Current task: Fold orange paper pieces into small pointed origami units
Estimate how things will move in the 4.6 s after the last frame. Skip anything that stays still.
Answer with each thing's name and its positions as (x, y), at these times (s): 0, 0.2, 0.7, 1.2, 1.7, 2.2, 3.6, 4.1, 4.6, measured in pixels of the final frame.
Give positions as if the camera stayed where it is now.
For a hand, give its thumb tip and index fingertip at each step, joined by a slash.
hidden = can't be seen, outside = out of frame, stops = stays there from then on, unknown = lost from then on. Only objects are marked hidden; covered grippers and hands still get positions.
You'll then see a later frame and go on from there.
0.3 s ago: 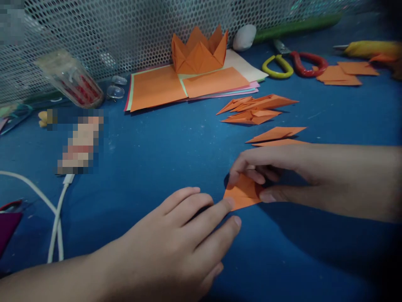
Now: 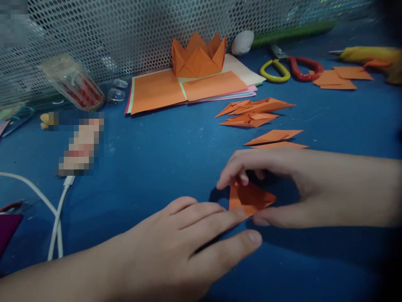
small orange origami piece: (248, 200) (234, 209) (216, 203) (217, 208) (220, 214) (222, 216) stops
left hand: (219, 252)/(252, 240) (241, 276)/(255, 271) (228, 251)/(231, 231) (227, 257)/(242, 244) (227, 250)/(236, 252) (225, 245)/(232, 236) (221, 244)/(221, 219) (219, 249)/(218, 225) (222, 251)/(221, 225)
right hand: (246, 205)/(226, 183) (238, 210)/(224, 223) (219, 198)/(205, 175) (218, 190)/(219, 189) (226, 181)/(215, 190) (221, 194)/(215, 179) (228, 202)/(220, 217) (233, 205)/(218, 209) (235, 196)/(220, 207)

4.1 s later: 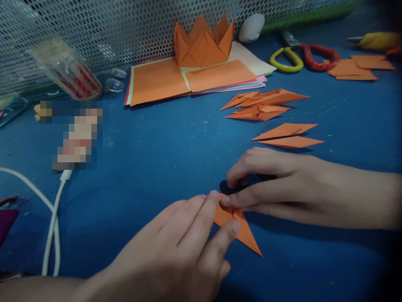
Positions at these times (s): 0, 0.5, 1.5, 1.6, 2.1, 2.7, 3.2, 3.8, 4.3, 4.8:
small orange origami piece: (231, 219) (232, 217) (232, 216) (232, 216) (232, 202) (226, 193) (232, 199) (231, 196) (229, 194) (229, 192)
left hand: (227, 251)/(223, 223) (230, 253)/(226, 223) (228, 244)/(234, 217) (229, 238)/(232, 214) (216, 238)/(217, 200) (204, 217)/(219, 196) (192, 207)/(221, 216) (200, 218)/(226, 217) (196, 220)/(227, 219) (212, 230)/(232, 216)
right hand: (243, 204)/(225, 208) (247, 195)/(226, 205) (248, 200)/(237, 206) (249, 208)/(240, 207) (251, 205)/(242, 202) (248, 197)/(234, 190) (259, 221)/(242, 206) (246, 207)/(240, 212) (242, 200)/(248, 212) (238, 197)/(250, 213)

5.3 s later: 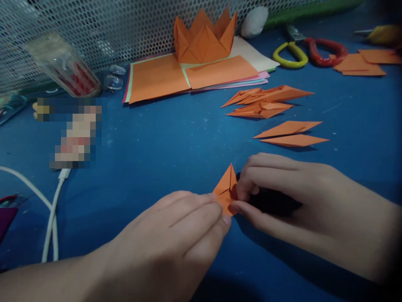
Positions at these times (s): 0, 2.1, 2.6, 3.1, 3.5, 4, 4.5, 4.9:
left hand: (222, 240)/(232, 227) (210, 241)/(228, 212) (212, 239)/(228, 214) (211, 238)/(225, 219) (219, 241)/(225, 221) (217, 245)/(225, 225) (218, 252)/(228, 225) (225, 235)/(227, 225)

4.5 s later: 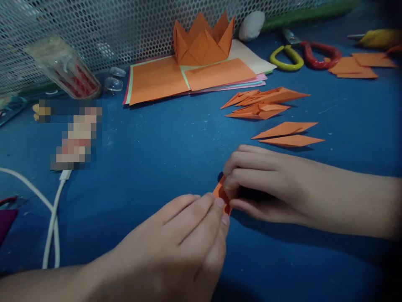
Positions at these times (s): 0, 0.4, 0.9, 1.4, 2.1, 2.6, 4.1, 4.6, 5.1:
small orange origami piece: (223, 195) (223, 194) (223, 193) (225, 190) (233, 198) (231, 197) (239, 204) (242, 204) (246, 204)
left hand: (220, 248)/(229, 224) (226, 233)/(228, 224) (221, 227)/(229, 223) (213, 227)/(225, 231) (224, 234)/(232, 213) (217, 234)/(228, 216) (216, 233)/(231, 211) (216, 236)/(226, 217) (219, 237)/(228, 216)
right hand: (229, 195)/(232, 205) (226, 196)/(232, 200) (225, 196)/(230, 199) (229, 184)/(239, 189) (236, 190)/(215, 186) (226, 196)/(220, 201) (252, 205)/(243, 206) (236, 202)/(229, 204) (246, 198)/(238, 205)

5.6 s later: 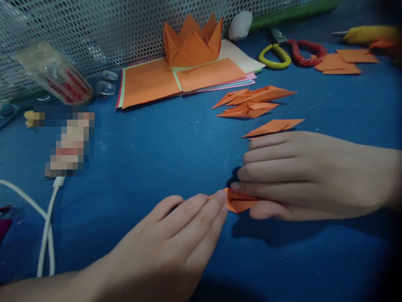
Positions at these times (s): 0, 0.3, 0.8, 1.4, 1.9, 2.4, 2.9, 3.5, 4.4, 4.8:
small orange origami piece: (240, 200) (236, 208) (230, 209) (231, 207) (226, 201) (217, 193) (218, 195) (216, 191) (209, 191) (209, 192)
left hand: (207, 240)/(227, 211) (215, 253)/(238, 235) (225, 256)/(238, 251) (222, 258)/(243, 245) (223, 240)/(244, 207) (200, 216)/(213, 201) (217, 199)/(208, 205) (211, 198)/(213, 202) (203, 189)/(201, 207) (198, 192)/(196, 199)
right hand: (250, 220)/(248, 199) (246, 213)/(237, 195) (249, 185)/(236, 204) (240, 195)/(225, 188) (228, 239)/(212, 188) (236, 191)/(224, 201) (221, 197)/(228, 199) (230, 204)/(230, 213) (216, 188)/(220, 201) (216, 186)/(227, 198)

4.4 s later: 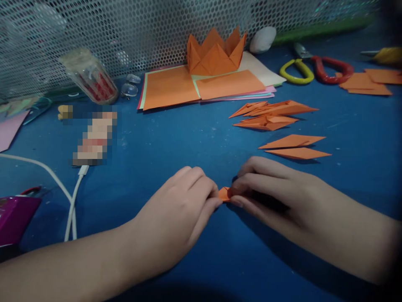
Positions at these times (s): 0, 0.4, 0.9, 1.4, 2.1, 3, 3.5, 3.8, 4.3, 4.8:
small orange origami piece: (224, 195) (224, 196) (223, 197) (225, 196) (224, 198) (230, 199) (229, 203) (224, 200) (228, 201) (235, 203)
left hand: (220, 191)/(215, 209) (212, 194)/(210, 200) (204, 193)/(216, 199) (208, 198)/(218, 203) (202, 186)/(212, 195) (203, 191)/(207, 202) (205, 197)/(202, 212) (189, 214)/(201, 218) (188, 211)/(201, 217) (207, 216)/(221, 200)
right hand: (233, 192)/(234, 205) (232, 190)/(241, 203) (231, 190)/(226, 196) (231, 194)/(226, 199) (224, 192)/(226, 201) (230, 188)/(217, 199) (246, 206)/(221, 214) (251, 206)/(218, 215) (260, 206)/(230, 204) (245, 204)/(232, 213)

